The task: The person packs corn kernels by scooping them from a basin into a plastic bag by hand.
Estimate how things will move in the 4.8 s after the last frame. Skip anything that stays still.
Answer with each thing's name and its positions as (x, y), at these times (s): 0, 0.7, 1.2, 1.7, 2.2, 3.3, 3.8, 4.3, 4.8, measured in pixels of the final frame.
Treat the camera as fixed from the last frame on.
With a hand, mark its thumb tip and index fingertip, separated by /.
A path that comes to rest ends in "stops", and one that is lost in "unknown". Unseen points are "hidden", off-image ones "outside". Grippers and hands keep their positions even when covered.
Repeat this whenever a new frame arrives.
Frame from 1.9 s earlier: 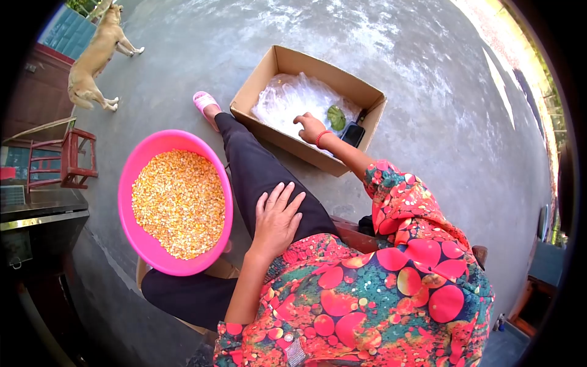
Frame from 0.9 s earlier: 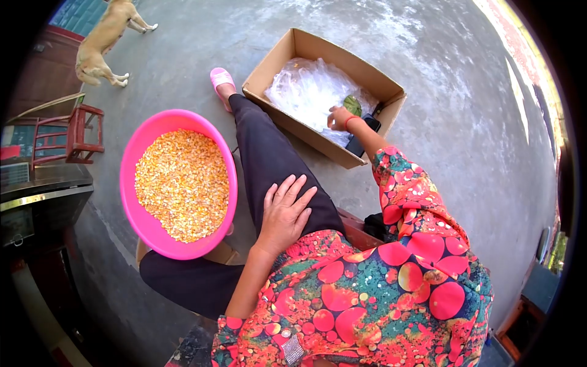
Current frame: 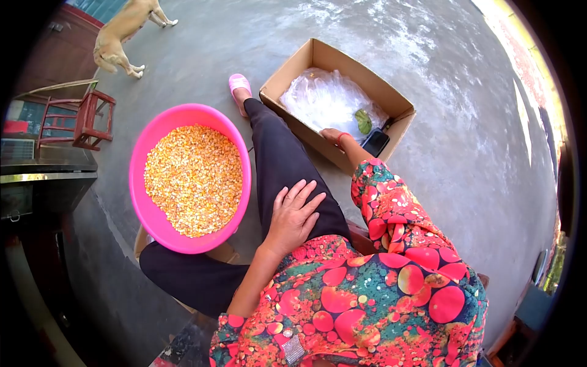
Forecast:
clear plastic bag: hidden (323, 114) (315, 78) (167, 158) (166, 184) (176, 211) (194, 195) (196, 204) (201, 200)
right hand: (319, 135)/(320, 135) (318, 131)/(321, 136) (363, 64)/(362, 68) (196, 173)/(197, 174) (164, 182)/(163, 175) (185, 193)/(155, 165) (209, 168)/(201, 169) (219, 162)/(207, 163) (214, 161)/(215, 169)

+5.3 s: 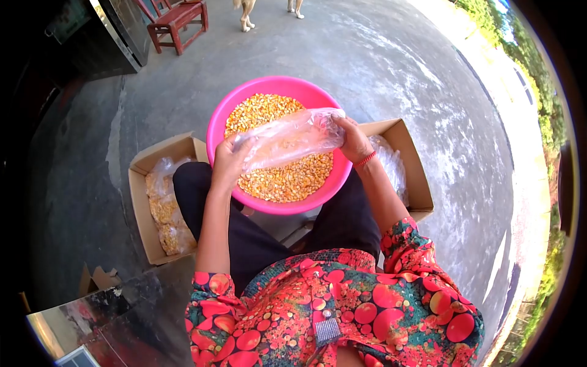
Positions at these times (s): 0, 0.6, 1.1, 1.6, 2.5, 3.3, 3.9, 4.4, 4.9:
left hand: (256, 141)/(257, 140) (247, 124)/(260, 125) (246, 124)/(255, 123) (266, 134)/(271, 134) (257, 146)/(259, 128) (264, 145)/(262, 110) (263, 151)/(270, 127) (269, 156)/(269, 123) (267, 155)/(265, 121)
right hand: (335, 115)/(325, 114) (243, 187)/(234, 180) (269, 175)/(263, 164) (299, 133)/(296, 144) (299, 152)/(281, 130) (296, 126)/(298, 108) (277, 195)/(270, 187) (289, 172)/(286, 179) (293, 118)/(286, 121)

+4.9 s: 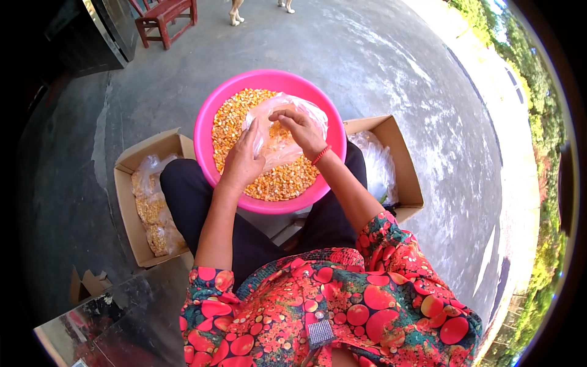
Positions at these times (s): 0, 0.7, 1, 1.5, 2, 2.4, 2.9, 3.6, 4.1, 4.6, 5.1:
right hand: (284, 115)/(277, 118) (269, 195)/(272, 192) (280, 161)/(276, 167) (300, 99)/(291, 104) (282, 172)/(285, 168) (268, 186)/(269, 184) (306, 117)/(299, 122) (261, 189)/(258, 181) (273, 170)/(268, 176) (283, 116)/(277, 116) (268, 182)/(268, 177)

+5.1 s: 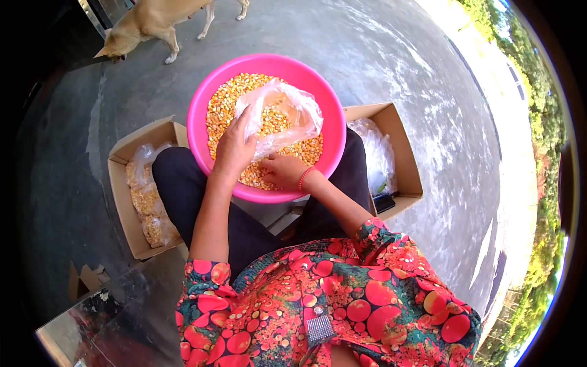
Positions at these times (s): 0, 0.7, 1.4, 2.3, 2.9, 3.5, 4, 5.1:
left hand: (252, 135)/(250, 104) (251, 133)/(248, 110) (245, 124)/(244, 106) (247, 137)/(251, 111) (246, 136)/(249, 110) (244, 128)/(217, 101) (247, 126)/(240, 124) (252, 125)/(248, 118)
right hand: (265, 170)/(264, 164) (287, 123)/(280, 127) (256, 174)/(248, 163) (281, 110)/(273, 112) (268, 177)/(270, 173) (261, 173)/(263, 174) (279, 105)/(268, 104) (268, 158)/(267, 167)

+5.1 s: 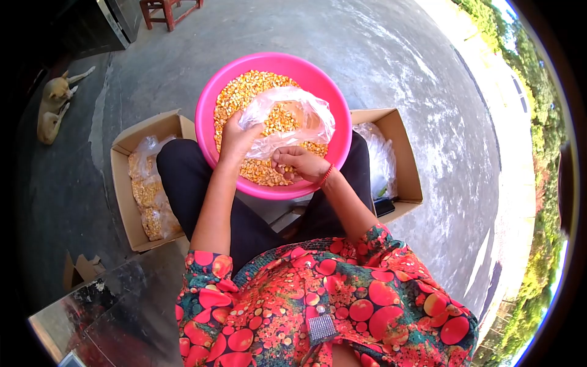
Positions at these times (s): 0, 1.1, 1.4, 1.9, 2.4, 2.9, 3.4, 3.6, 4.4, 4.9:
left hand: (261, 122)/(257, 114) (261, 114)/(262, 130) (259, 114)/(261, 129) (260, 114)/(263, 128) (259, 113)/(262, 124) (257, 112)/(257, 118) (257, 113)/(260, 121) stops
right hand: (275, 155)/(273, 164) (280, 173)/(281, 171) (279, 164)/(277, 169) (302, 107)/(291, 106) (263, 176)/(260, 168) (288, 153)/(285, 161) (285, 118)/(280, 119) (277, 164)/(273, 163) (286, 158)/(281, 164) (292, 118)/(285, 114)

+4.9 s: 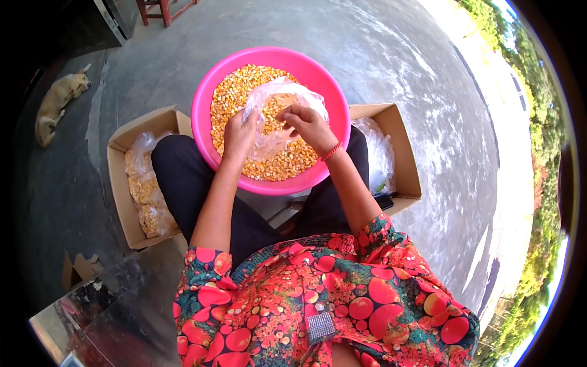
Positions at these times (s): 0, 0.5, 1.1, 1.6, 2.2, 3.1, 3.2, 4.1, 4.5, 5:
right hand: (289, 112)/(283, 109) (268, 174)/(270, 172) (273, 171)/(272, 170) (288, 114)/(284, 106) (269, 173)/(268, 168) (280, 138)/(276, 140) (271, 163)/(265, 162) (281, 148)/(277, 151) (283, 139)/(278, 139) (265, 169)/(266, 168)

